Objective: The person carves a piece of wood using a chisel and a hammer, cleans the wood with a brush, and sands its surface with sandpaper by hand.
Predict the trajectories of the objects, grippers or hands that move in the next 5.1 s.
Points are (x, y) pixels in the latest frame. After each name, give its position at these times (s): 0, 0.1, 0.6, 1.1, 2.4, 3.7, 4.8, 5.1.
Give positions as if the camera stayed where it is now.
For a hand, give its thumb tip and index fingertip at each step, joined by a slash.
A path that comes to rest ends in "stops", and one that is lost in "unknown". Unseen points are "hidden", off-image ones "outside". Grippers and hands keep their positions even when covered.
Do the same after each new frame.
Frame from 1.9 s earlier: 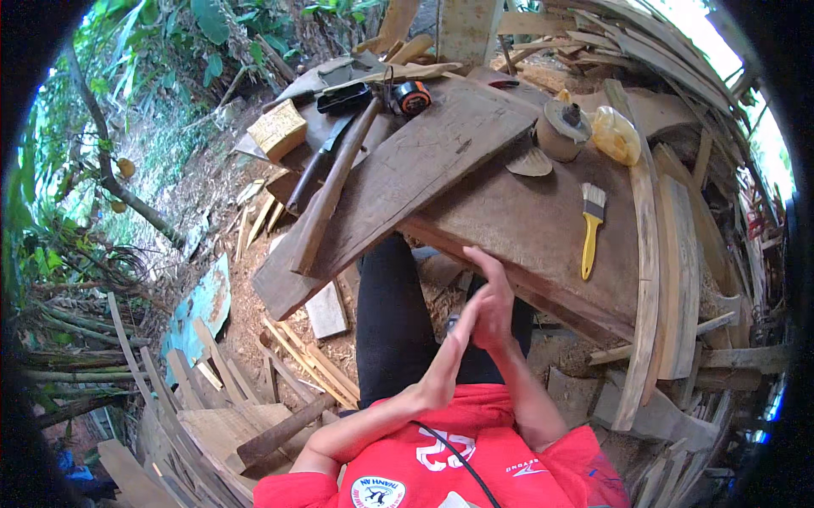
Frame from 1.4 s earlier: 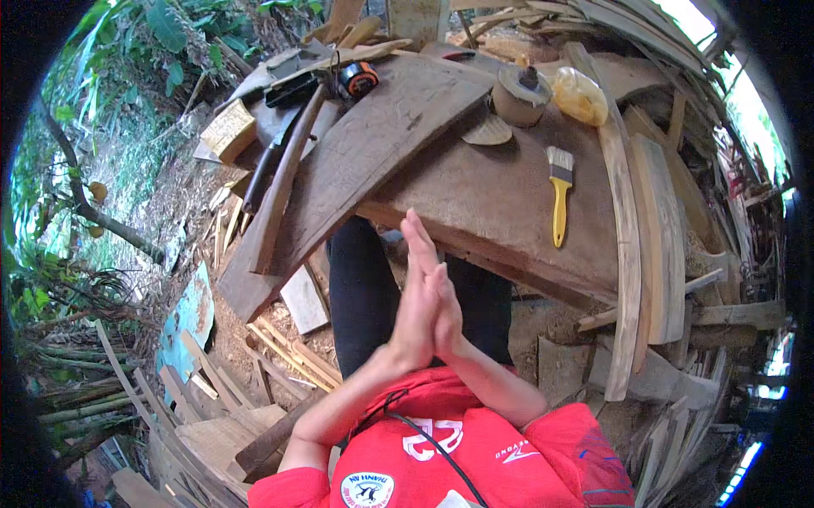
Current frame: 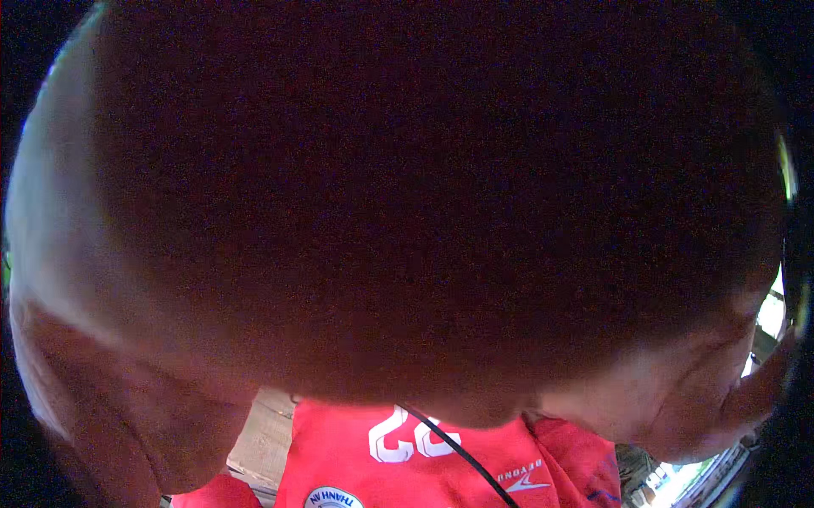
right hand: (606, 441)/(411, 208) (581, 448)/(395, 205) (437, 482)/(327, 212) (408, 436)/(369, 203) (642, 158)/(637, 94) unknown

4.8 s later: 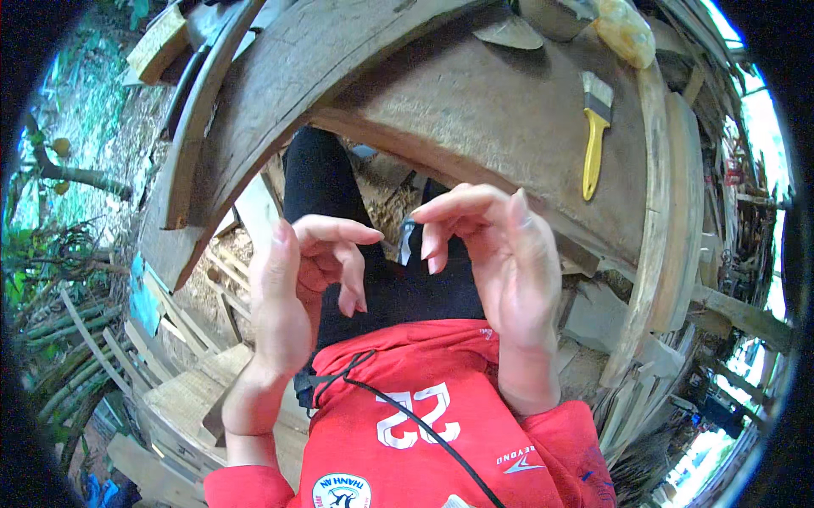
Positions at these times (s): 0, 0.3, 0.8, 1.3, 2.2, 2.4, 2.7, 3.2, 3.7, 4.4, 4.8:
left hand: (263, 210)/(368, 232) (224, 288)/(322, 277) (179, 338)/(219, 361) (115, 321)/(103, 302) (304, 432)/(299, 309) (315, 414)/(281, 334) (168, 368)/(158, 348) (100, 146)/(82, 133) (130, 73)/(130, 61) (164, 156)/(149, 124) (388, 107)/(393, 72)
right hand: (533, 189)/(421, 213) (389, 293)/(335, 290) (329, 342)/(326, 360) (360, 324)/(361, 274) (327, 437)/(303, 338) (352, 481)/(283, 340) (375, 448)/(355, 364) (367, 368)/(352, 351) (449, 360)/(437, 351) (440, 324)/(427, 315) (425, 329)/(413, 316)

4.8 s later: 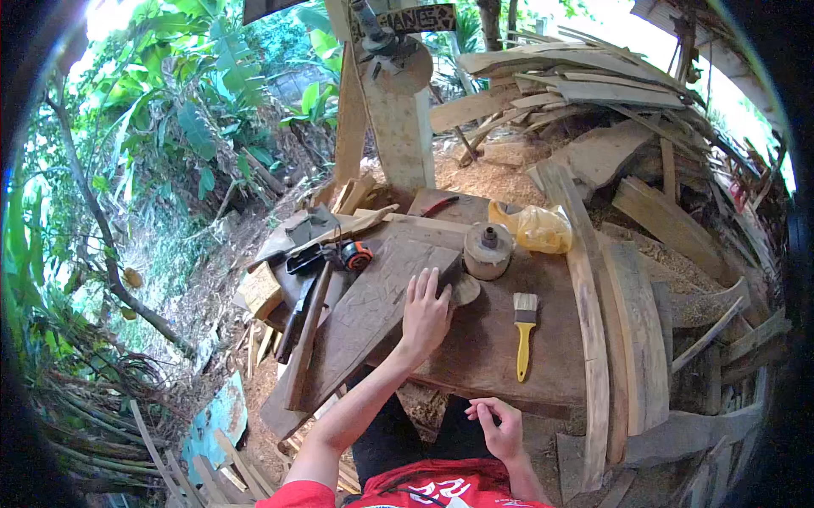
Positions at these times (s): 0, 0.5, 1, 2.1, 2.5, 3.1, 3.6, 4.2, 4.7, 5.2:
wide dark wooden plank: (362, 320) (362, 320) (365, 323) (361, 331) (376, 325) (369, 333) (366, 328) (382, 323) (364, 340) (369, 336)
round sandpaper disc: (464, 291) (449, 371) hidden hidden hidden hidden (345, 326) (444, 259) hidden hidden
left hand: (448, 305)/(447, 288) (432, 387)/(435, 372) (308, 395)/(275, 378) (271, 394)/(255, 389) (277, 400)/(278, 394) (273, 405)/(276, 407) (270, 406)/(274, 409) (276, 400)/(280, 399) (255, 408)/(277, 397) (256, 412)/(276, 396)
right hand: (481, 406)/(474, 403) (452, 374)/(448, 358) (387, 322)/(377, 304) (371, 318)/(369, 298) (389, 298)/(382, 287) (354, 334)/(340, 321) (361, 336)/(348, 325) (423, 284)/(420, 273) (360, 333)/(352, 319) (357, 347)/(346, 330)

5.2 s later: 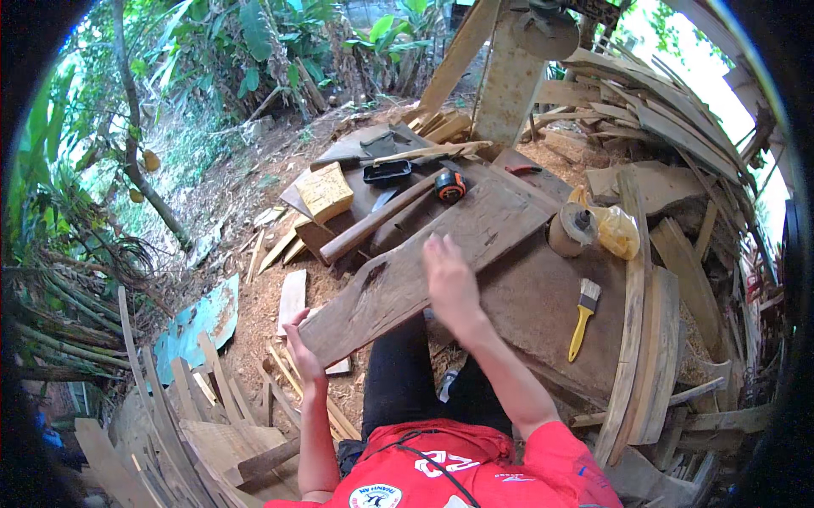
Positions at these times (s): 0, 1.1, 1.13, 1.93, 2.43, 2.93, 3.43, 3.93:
wide dark wooden plank: (420, 271) (429, 262) (428, 260) (425, 262) (428, 263) (425, 264) (426, 265) (436, 262)
round sandpaper disc: hidden (474, 201) (473, 198) (380, 276) (312, 332) (395, 288) (479, 241) (505, 215)
left hand: (279, 328)/(303, 313) (303, 321)/(306, 319) (304, 320)/(308, 318) (303, 324)/(307, 318) (273, 339)/(295, 312) (277, 339)/(305, 320) (282, 332)/(303, 313) (302, 326)/(306, 318)
right hand: (421, 277)/(412, 257) (489, 201)/(486, 194) (485, 202)/(483, 192) (477, 257)/(471, 239) (328, 349)/(312, 327) (384, 326)/(375, 302) (479, 264)/(468, 250) (498, 234)/(489, 222)

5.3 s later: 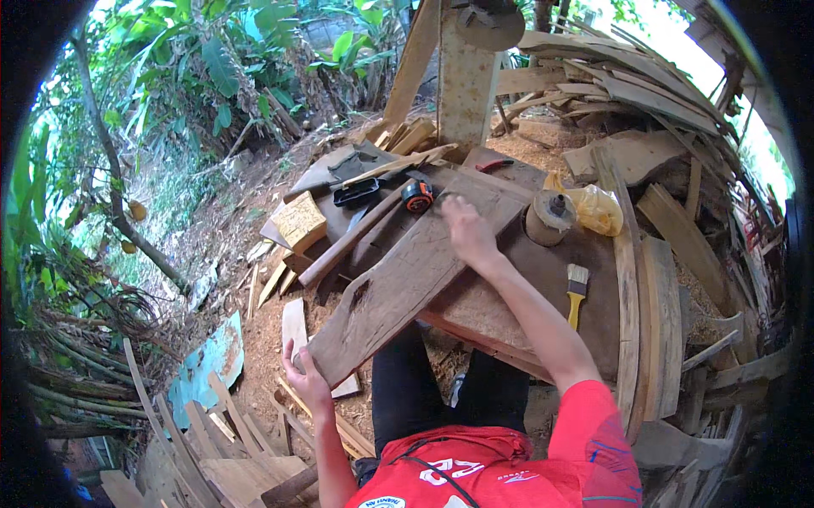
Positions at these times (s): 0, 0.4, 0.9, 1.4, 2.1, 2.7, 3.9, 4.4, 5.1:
wide dark wooden plank: (411, 271) (414, 273) (411, 276) (425, 273) (415, 274) (418, 278) (416, 285) (417, 285) (420, 291)
round sandpaper disc: (452, 204) (467, 190) (475, 230) (501, 216) (438, 283) (379, 342) hidden hidden hidden
left hand: (299, 351)/(291, 342) (302, 351)/(295, 342) (301, 353)/(298, 343) (306, 351)/(303, 342) (277, 376)/(302, 345) (295, 369)/(313, 349) (309, 373)/(315, 363) (311, 375)/(315, 366) (336, 368)/(326, 366)
right hand: (456, 209)/(456, 201) (459, 194)/(456, 187) (483, 241)/(471, 231) (487, 229)/(487, 224) (349, 351)/(333, 333) (380, 359)/(369, 346) (388, 329)/(380, 322) (441, 295)/(432, 285) (474, 229)/(467, 222)

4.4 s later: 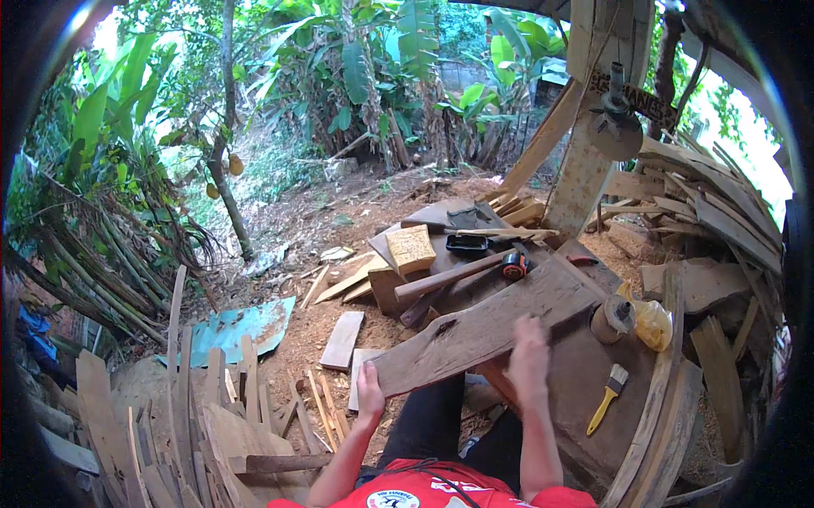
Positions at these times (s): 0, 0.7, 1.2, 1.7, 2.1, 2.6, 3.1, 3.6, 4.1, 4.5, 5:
wide dark wooden plank: (486, 325) (489, 329) (475, 332) (494, 345) (504, 344) (496, 346) (512, 340) (519, 347) (490, 364) (492, 363) (504, 363)
round sandpaper disc: hidden hidden (502, 304) (583, 273) (541, 299) (480, 332) (417, 360) (417, 378) (518, 350) (518, 343) (601, 314)
left hand: (364, 365)/(368, 360) (393, 366)/(382, 362) (397, 379)/(376, 370) (412, 396)/(372, 376) (409, 388)/(375, 373) (407, 388)/(373, 372) (403, 385)/(378, 373) (409, 400)/(376, 382) (404, 405)/(369, 390) stops
right hand: (507, 337)/(502, 327) (549, 294)/(545, 287) (512, 311)/(505, 296) (563, 292)/(554, 279) (573, 302)/(566, 290) (578, 303)/(562, 295) (404, 383)/(400, 367) (416, 400)/(408, 381) (536, 356)/(522, 345) (537, 354)/(528, 342) (581, 331)/(573, 317)

